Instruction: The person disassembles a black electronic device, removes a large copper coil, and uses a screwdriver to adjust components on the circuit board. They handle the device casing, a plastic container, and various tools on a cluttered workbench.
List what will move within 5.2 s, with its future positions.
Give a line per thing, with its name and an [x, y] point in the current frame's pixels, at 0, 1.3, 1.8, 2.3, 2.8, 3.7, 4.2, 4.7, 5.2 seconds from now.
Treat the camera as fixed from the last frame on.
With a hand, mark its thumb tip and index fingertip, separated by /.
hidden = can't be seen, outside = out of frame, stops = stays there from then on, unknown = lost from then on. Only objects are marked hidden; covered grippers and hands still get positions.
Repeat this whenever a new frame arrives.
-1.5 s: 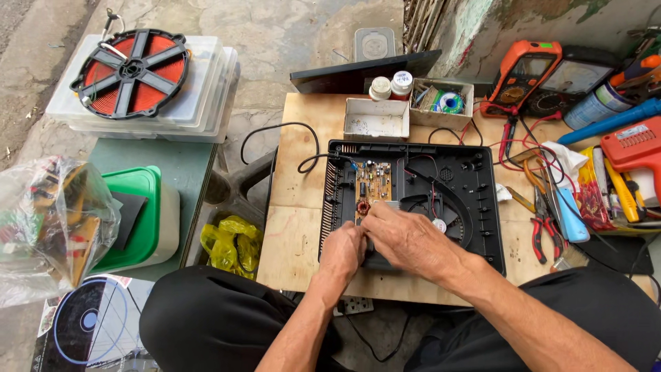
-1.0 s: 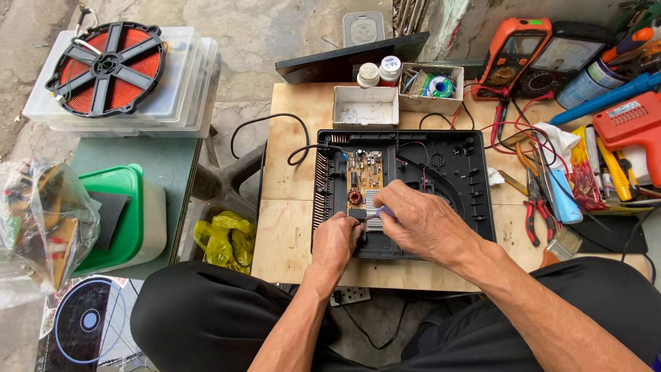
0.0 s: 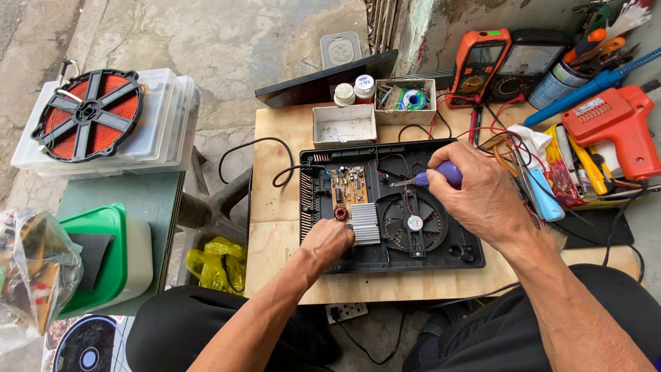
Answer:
purple-handled screwdriver: [431, 177] [449, 140] [381, 155] [380, 152] [375, 142] [343, 144] [342, 144] [334, 149] hidden
left hand: [338, 242]/[337, 250] [358, 206]/[362, 200] [324, 224]/[329, 214] [329, 224]/[333, 215] [326, 201]/[323, 195] [330, 188]/[327, 180] [328, 181]/[328, 180] [327, 180]/[327, 177] [329, 176]/[330, 180]
right hand: [432, 169]/[434, 166] [442, 140]/[453, 128] [370, 158]/[376, 145] [367, 156]/[374, 144] [365, 145]/[369, 130] [335, 146]/[337, 135] [335, 146]/[336, 134] [332, 153]/[324, 146] [319, 147]/[319, 149]

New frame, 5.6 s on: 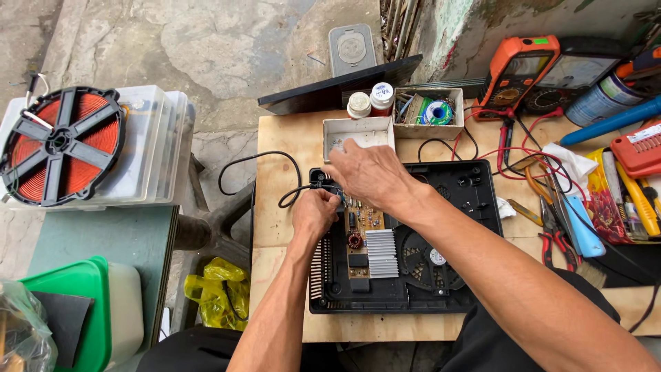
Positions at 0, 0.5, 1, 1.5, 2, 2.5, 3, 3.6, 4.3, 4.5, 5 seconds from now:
purple-handled screwdriver: hidden hidden hidden hidden hidden hidden hidden [370, 153] [521, 158] [536, 158] [539, 161]
left hand: [338, 200]/[339, 205] [339, 208]/[342, 210] [339, 202]/[336, 205] [340, 194]/[338, 201] [338, 203]/[340, 199] [344, 188]/[347, 184] [339, 194]/[338, 191] [344, 190]/[344, 193] [339, 201]/[330, 192] [345, 193]/[336, 198] [339, 194]/[337, 201]
right hand: [328, 164]/[339, 169] [337, 176]/[328, 168] [332, 166]/[340, 162] [344, 158]/[340, 160] [345, 169]/[337, 160] [341, 179]/[335, 167] [349, 170]/[338, 165] [385, 158]/[373, 150] [533, 156]/[536, 148] [551, 159]/[555, 151] [552, 165]/[553, 152]

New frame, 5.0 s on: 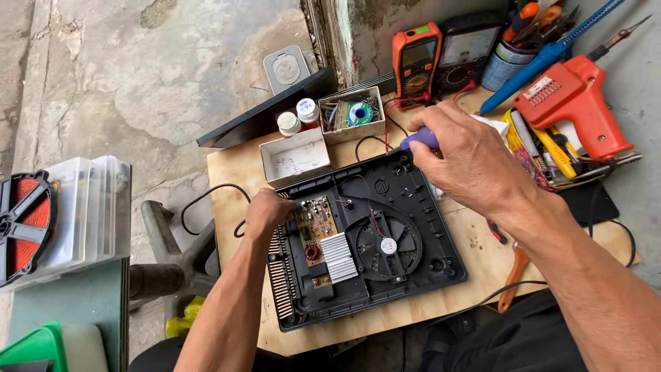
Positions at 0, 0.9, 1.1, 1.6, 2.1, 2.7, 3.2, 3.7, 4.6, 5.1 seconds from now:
purple-handled screwdriver: [415, 141] [422, 142] [423, 144] [371, 179] [374, 202] [380, 199] [386, 195] stops
left hand: [293, 209]/[291, 215] [317, 190]/[318, 194] [394, 184]/[395, 189] [320, 227]/[320, 220] [287, 218]/[293, 220] [291, 221]/[293, 226] [284, 230]/[291, 225] [293, 233]/[297, 222] [296, 233]/[299, 223] [295, 235]/[293, 221]
right hand: [417, 144]/[412, 132] [427, 146]/[422, 136] [431, 146]/[425, 135] [380, 190]/[385, 183] [381, 219]/[378, 214] [389, 217]/[385, 215] [289, 218]/[291, 214] [298, 215]/[298, 216] [293, 221]/[288, 219] [295, 219]/[296, 222]

